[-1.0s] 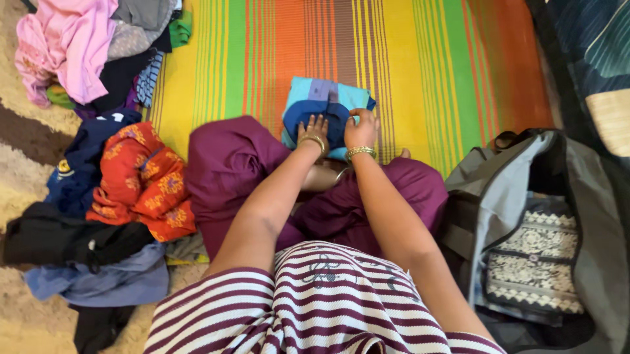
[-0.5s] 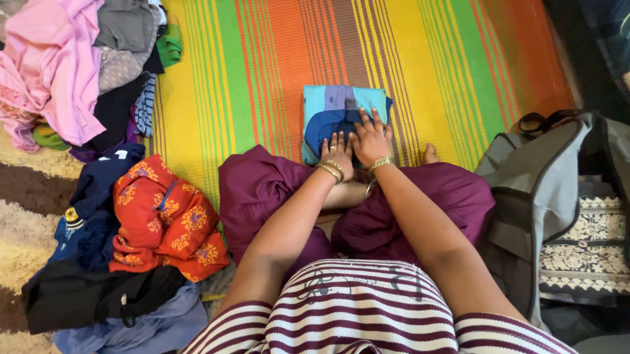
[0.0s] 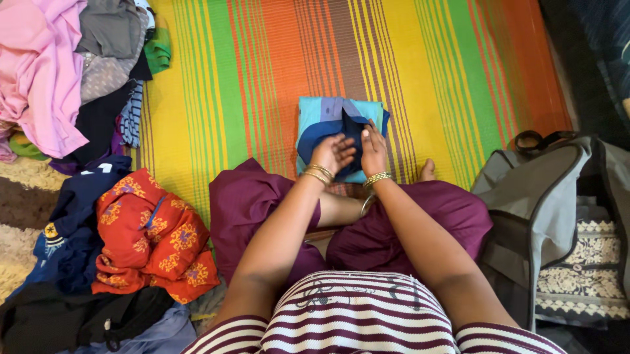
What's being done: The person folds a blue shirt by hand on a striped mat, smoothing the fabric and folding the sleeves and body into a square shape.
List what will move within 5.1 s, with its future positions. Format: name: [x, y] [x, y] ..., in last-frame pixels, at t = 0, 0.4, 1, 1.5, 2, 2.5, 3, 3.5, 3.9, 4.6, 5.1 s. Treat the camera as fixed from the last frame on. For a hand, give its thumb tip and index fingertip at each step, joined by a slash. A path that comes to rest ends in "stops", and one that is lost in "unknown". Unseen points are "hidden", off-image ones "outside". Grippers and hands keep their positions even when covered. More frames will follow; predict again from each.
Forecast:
left hand: [336, 133]/[342, 133] [327, 128]/[333, 135] [331, 131]/[335, 142] [324, 126]/[326, 140] [330, 130]/[332, 144] [331, 132]/[330, 144] [327, 140]/[330, 148] [333, 133]/[334, 141] [292, 118]/[295, 110] [296, 130]/[298, 127] [293, 125]/[293, 121]
right hand: [364, 133]/[366, 126] [354, 143]/[348, 132] [344, 140]/[342, 130] [340, 142]/[341, 135] [336, 140]/[338, 134] [337, 143]/[338, 138] [332, 140]/[331, 127] [389, 122]/[392, 115] [397, 122]/[391, 124] [366, 124]/[380, 117] [376, 117]/[378, 113]

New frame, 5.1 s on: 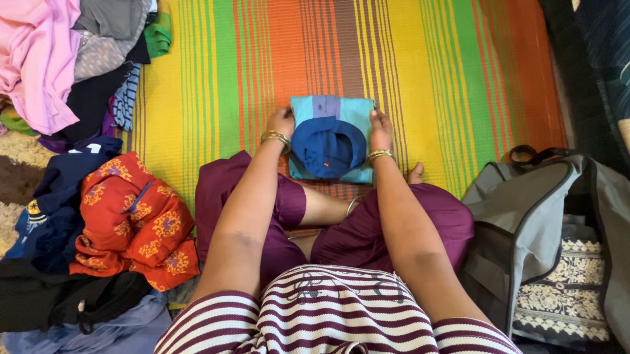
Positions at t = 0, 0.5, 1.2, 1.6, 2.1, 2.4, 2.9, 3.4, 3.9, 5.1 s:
folded light blue shirt with navy collar: [332, 138] [326, 136] [326, 132] [326, 130] [326, 127] [329, 125] [327, 129] [328, 132] [329, 135] [340, 126]
left hand: [289, 113]/[290, 109] [364, 98]/[362, 81] [366, 85]/[362, 92] [366, 82]/[361, 91] [363, 79]/[357, 91] [368, 78]/[365, 85] [372, 81]/[366, 90] [373, 90]/[373, 88] [380, 115]/[361, 91] [324, 128]/[299, 120]
right hand: [372, 112]/[375, 108] [364, 120]/[363, 115] [372, 111]/[370, 106] [374, 106]/[371, 106] [366, 105]/[370, 104] [367, 102]/[370, 101] [365, 113]/[365, 112] [383, 108]/[373, 106] [409, 107]/[406, 102] [357, 136]/[367, 132]

